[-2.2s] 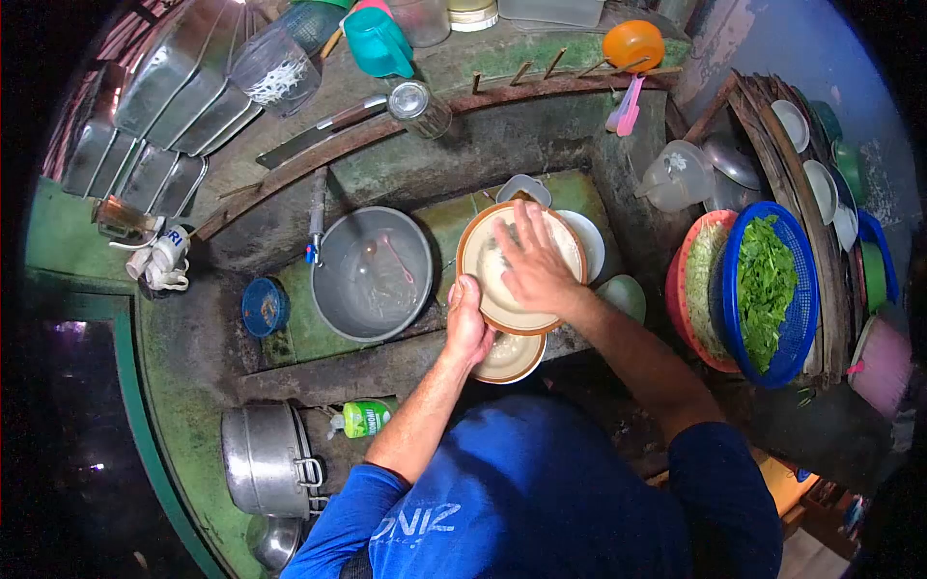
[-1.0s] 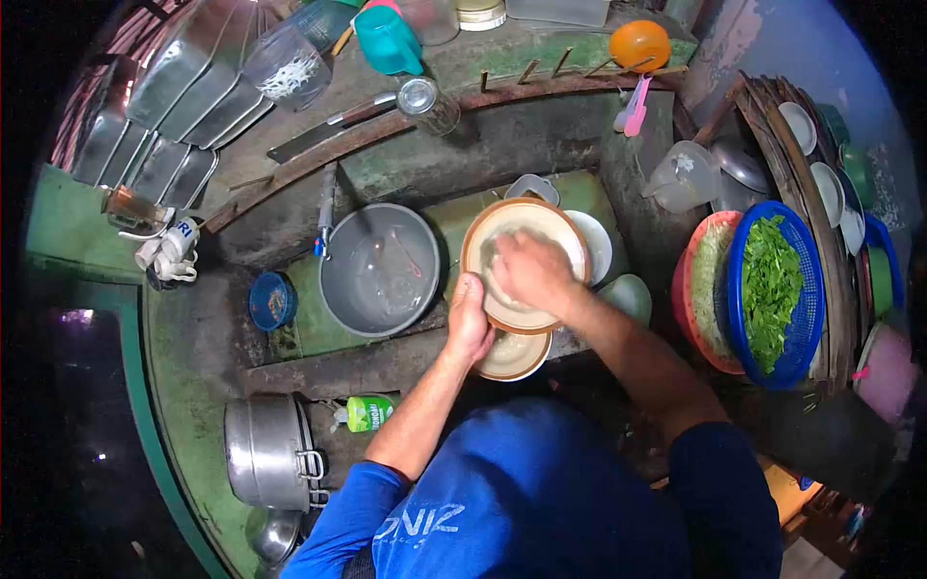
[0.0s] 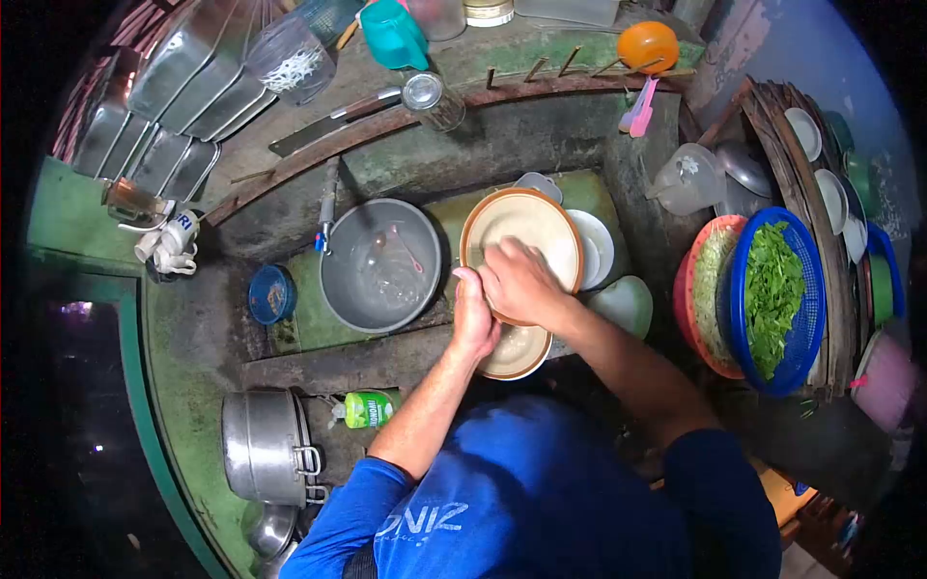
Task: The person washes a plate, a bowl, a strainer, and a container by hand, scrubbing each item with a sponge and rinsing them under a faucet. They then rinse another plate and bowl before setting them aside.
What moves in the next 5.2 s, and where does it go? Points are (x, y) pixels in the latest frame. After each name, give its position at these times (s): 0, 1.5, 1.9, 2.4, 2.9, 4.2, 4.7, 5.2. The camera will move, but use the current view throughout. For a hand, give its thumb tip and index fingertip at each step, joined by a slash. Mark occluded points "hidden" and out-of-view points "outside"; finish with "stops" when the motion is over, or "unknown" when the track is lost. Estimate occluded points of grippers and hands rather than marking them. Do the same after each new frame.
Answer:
cream plate with brown rim: (521, 256) (521, 251) (498, 234) (496, 235) (510, 240) (541, 245) (528, 271) (526, 268)
small green sponge: hidden (478, 242) (470, 264) (508, 252) (520, 218) (600, 292) hidden hidden
left hand: (452, 261)/(491, 250) (469, 257)/(482, 244) (441, 250)/(454, 232) (451, 244)/(458, 225) (457, 251)/(462, 229) (490, 241)/(499, 226) (522, 270)/(526, 264) (518, 272)/(522, 253)
right hand: (485, 272)/(494, 262) (483, 255)/(478, 211) (480, 287)/(468, 243) (522, 256)/(513, 211) (529, 224)/(530, 178) (593, 253)/(574, 233) (525, 241)/(514, 226) (513, 252)/(510, 239)

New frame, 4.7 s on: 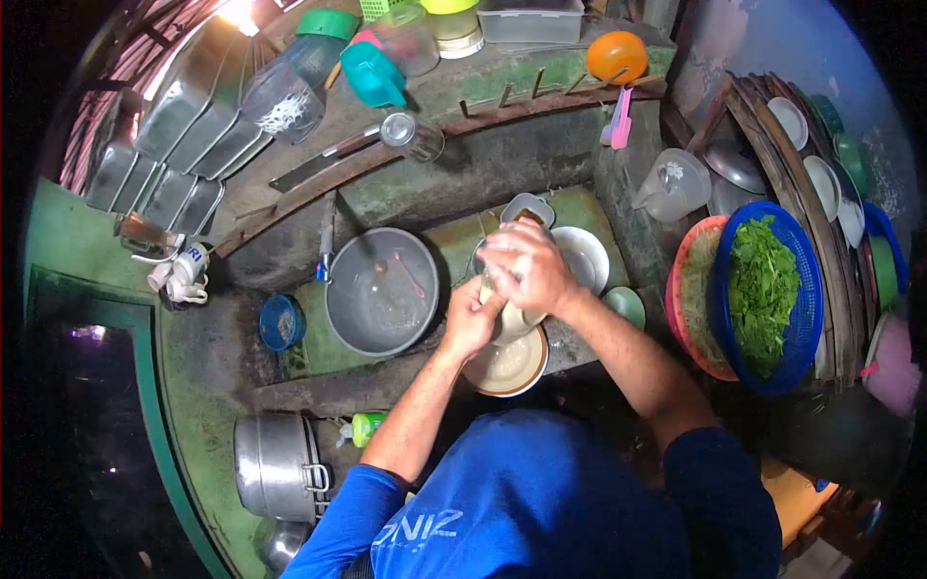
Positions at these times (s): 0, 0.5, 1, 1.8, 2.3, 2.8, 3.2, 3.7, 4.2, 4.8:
cream plate with brown rim: (510, 289) (506, 287) (494, 247) (489, 242) (545, 272) (515, 278) (505, 286) (514, 315) (457, 330) (497, 353)
small green sponge: hidden hidden hidden hidden (591, 217) (572, 249) (494, 316) (480, 312) (436, 348) hidden
left hand: (504, 289)/(508, 283) (499, 291)/(502, 273) (474, 263)/(483, 246) (435, 256)/(468, 238) (481, 306)/(510, 289) (480, 287)/(474, 266) (447, 290)/(471, 280) (467, 332)/(464, 306) (413, 346)/(418, 329) (459, 349)/(463, 342)
right hand: (501, 261)/(490, 248) (488, 273)/(485, 261) (486, 283)/(481, 254) (525, 289)/(514, 268) (594, 198)/(553, 207) (557, 249)/(560, 238) (508, 316)/(490, 279) (486, 319)/(483, 277) (452, 352)/(435, 329) (615, 313)/(611, 305)

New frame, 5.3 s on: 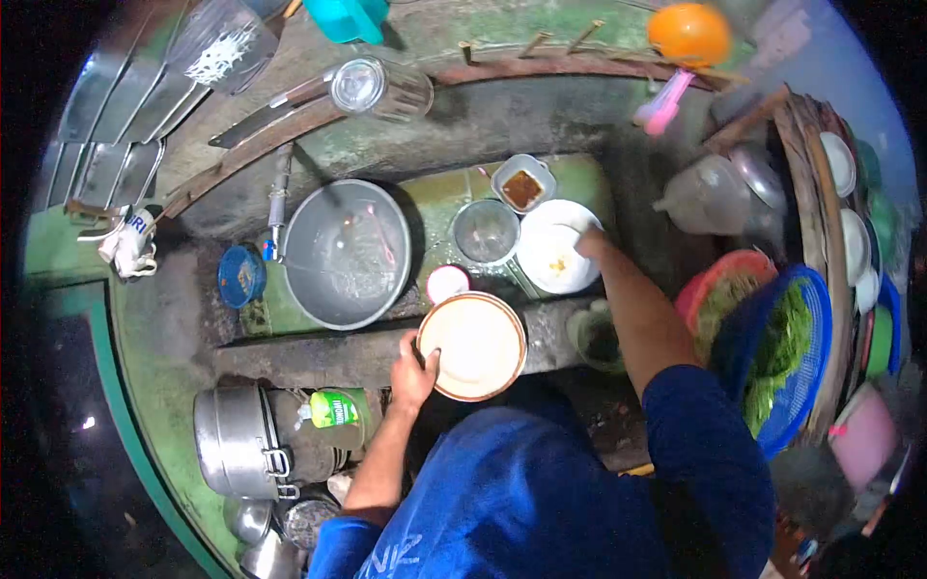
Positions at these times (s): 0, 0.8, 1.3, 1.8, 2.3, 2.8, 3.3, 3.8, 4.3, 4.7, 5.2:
small green sponge: hidden hidden hidden hidden hidden hidden hidden hidden (609, 300) (487, 263) (432, 266)
white bowl: (558, 252) (463, 222) (325, 255) (260, 290) (229, 322) (219, 309) (323, 270) (495, 292) (530, 370) (510, 385) (493, 354)
left hand: (436, 348)/(417, 331) (370, 322)/(362, 311) (309, 383)/(309, 372) (300, 344)/(300, 332) (319, 304)/(326, 286) (248, 306)/(249, 293) (345, 273)/(325, 236) (456, 287)/(445, 238) (486, 312)/(466, 259) (451, 300)/(464, 273) (417, 288)/(449, 265)
right hand: (576, 235)/(582, 226) (533, 211)/(527, 189) (378, 238)/(382, 225) (347, 256)/(343, 250) (320, 278)/(319, 268) (408, 280)/(414, 270) (614, 313)/(607, 316) (600, 330)/(596, 311) (612, 315)/(603, 288) (501, 283)/(506, 261) (451, 299)/(456, 272)

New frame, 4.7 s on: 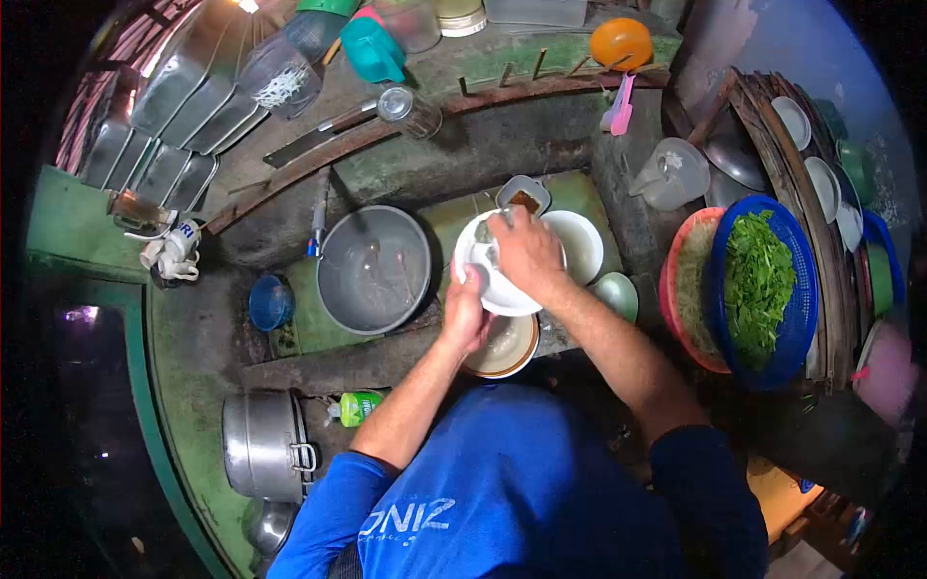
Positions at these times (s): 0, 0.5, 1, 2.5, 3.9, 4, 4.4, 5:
small green sponge: (491, 230) (449, 236) (473, 257) (551, 224) (513, 238) (511, 239) (572, 241) (474, 278)
white bowl: (507, 263) (499, 251) (489, 244) (484, 253) (479, 257) (477, 247) (516, 278) (508, 282)
left hand: (465, 259)/(475, 246) (438, 253)/(462, 243) (452, 249)/(455, 229) (444, 254)/(461, 243) (446, 249)/(465, 237) (462, 262)/(472, 247) (469, 301)/(479, 274) (455, 281)/(471, 271)
right hand: (503, 244)/(505, 228) (466, 261)/(468, 241) (485, 245)/(489, 234) (546, 214)/(534, 212) (496, 254)/(496, 230) (512, 220)/(514, 206) (555, 253)/(542, 223) (483, 292)/(491, 250)

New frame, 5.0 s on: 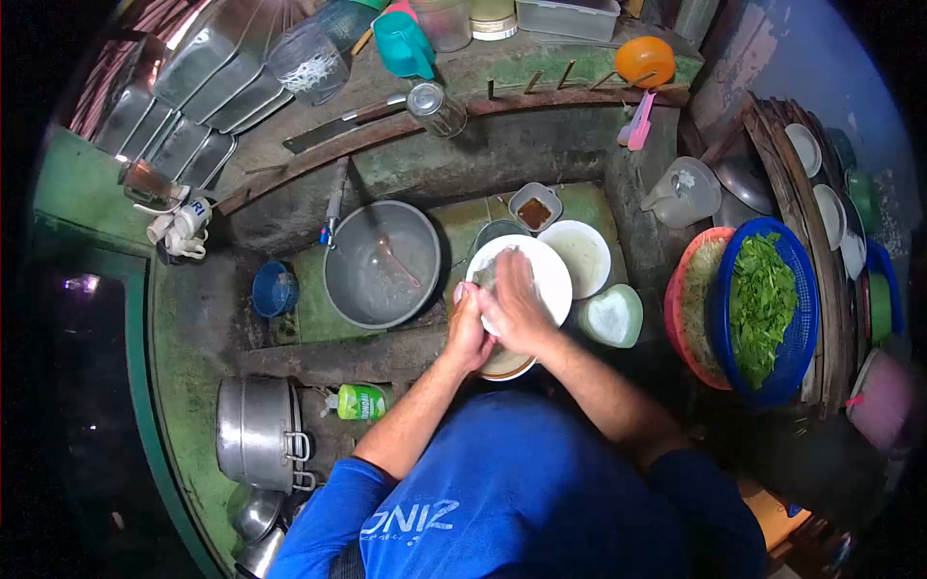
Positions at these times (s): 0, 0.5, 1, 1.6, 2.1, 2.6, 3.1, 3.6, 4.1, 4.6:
small green sponge: (488, 278) (449, 306) hidden hidden hidden hidden hidden hidden hidden hidden
white bowl: (520, 285) (459, 291) (475, 322) (491, 335) stops
large white plate: (578, 258) (578, 258) (578, 258) (578, 258) (570, 278) (581, 252) (487, 215) (353, 259) (416, 243) (478, 226)
left hand: (468, 279)/(484, 272) (428, 294)/(430, 278) (442, 311)/(441, 301) (464, 326)/(464, 323) (439, 344)/(430, 337) (420, 326)/(415, 321) (400, 270)/(402, 265) (336, 282)/(336, 272) (396, 271)/(384, 252) (451, 248)/(438, 231)
right hand: (496, 293)/(507, 252) (460, 317)/(452, 283) (542, 286)/(540, 264) (582, 224)/(584, 225) (600, 268)/(601, 264) (603, 235)/(599, 230) (516, 193)/(518, 183) (371, 280)/(374, 251) (541, 221)/(550, 217) (602, 313)/(601, 308)

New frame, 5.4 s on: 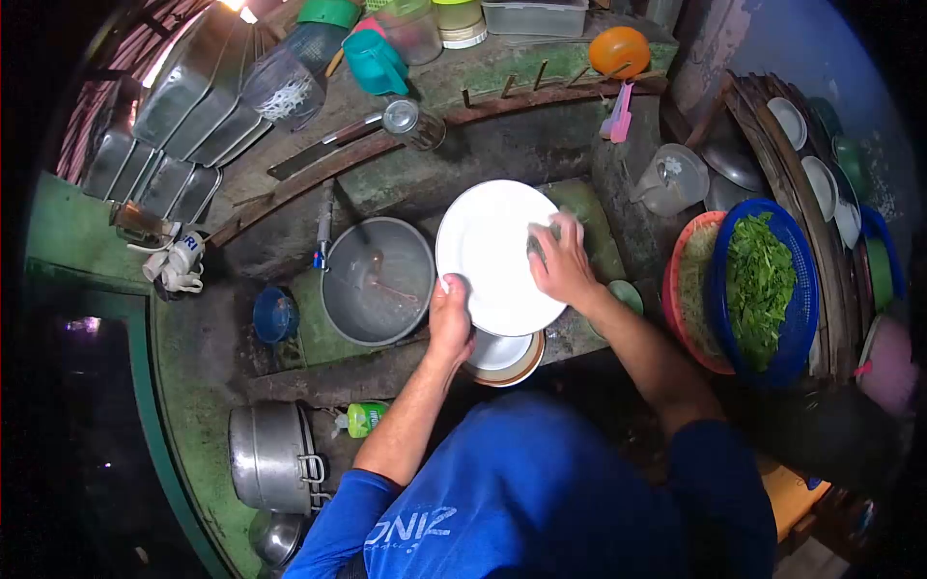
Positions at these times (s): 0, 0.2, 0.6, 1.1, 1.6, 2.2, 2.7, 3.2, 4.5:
small green sponge: (539, 242) (467, 283) (467, 284) (485, 252) (499, 189) (433, 267) hidden hidden (517, 235)
large white plate: (504, 258) (506, 258) (493, 255) (478, 237) (497, 251) (481, 250) (457, 236) (474, 242) (478, 240)
left hand: (452, 268)/(466, 255) (446, 269)/(463, 258) (437, 269)/(454, 257) (423, 258)/(440, 243) (437, 267)/(454, 256) (414, 268)/(433, 250) (381, 266)/(413, 246) (405, 262)/(427, 245) (437, 267)/(446, 253)
right hand: (526, 260)/(523, 238) (479, 291)/(463, 259) (480, 281)/(467, 246) (485, 265)/(479, 223) (497, 215)/(497, 174) (443, 279)/(421, 245) (450, 297)/(428, 260) (436, 273)/(413, 241) (504, 258)/(499, 218)

